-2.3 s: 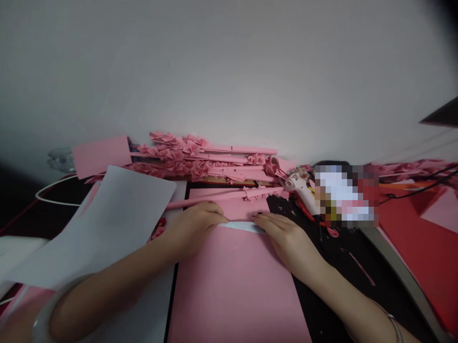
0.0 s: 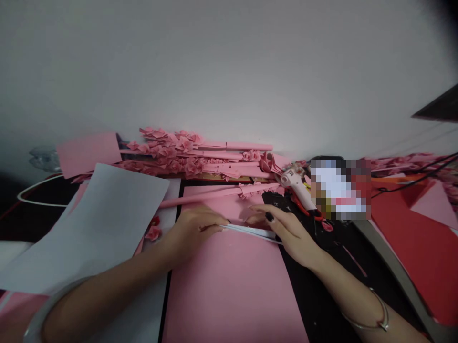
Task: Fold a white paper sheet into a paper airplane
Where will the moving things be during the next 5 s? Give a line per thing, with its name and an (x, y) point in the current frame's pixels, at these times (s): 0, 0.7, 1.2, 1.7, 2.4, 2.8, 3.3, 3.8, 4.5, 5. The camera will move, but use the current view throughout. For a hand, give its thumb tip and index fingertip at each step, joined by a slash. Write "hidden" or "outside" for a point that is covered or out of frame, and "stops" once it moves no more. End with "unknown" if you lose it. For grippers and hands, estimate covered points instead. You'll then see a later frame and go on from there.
folded white paper: (245, 231) (244, 224) (242, 230) (242, 232) (243, 236) (244, 240) (242, 235) stops
left hand: (223, 224)/(229, 228) (220, 222)/(226, 224) (230, 232)/(233, 233) (227, 231)/(233, 233) (229, 236)/(232, 233) (230, 239)/(234, 241) (229, 230)/(232, 234) (231, 236)/(230, 239) (227, 230)/(223, 245) (224, 228)/(224, 240)
right hand: (267, 217)/(251, 210) (259, 232)/(253, 219) (255, 230)/(252, 233) (264, 230)/(246, 227) (258, 237)/(248, 236) (260, 242)/(250, 248) (252, 243)/(247, 241) (255, 238)/(252, 244) (254, 235)/(248, 239) (267, 213)/(265, 213)

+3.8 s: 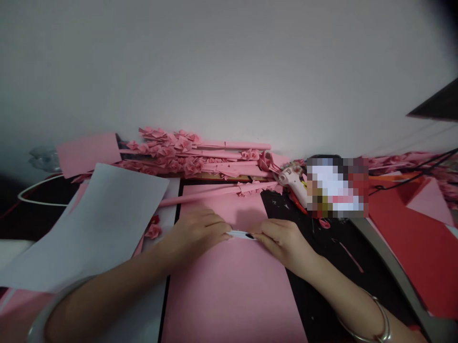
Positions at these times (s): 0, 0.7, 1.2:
left hand: (229, 233)/(229, 237) (225, 227)/(221, 242) (222, 226)/(222, 238)
right hand: (253, 235)/(250, 241) (252, 232)/(246, 236) (265, 210)/(263, 210)

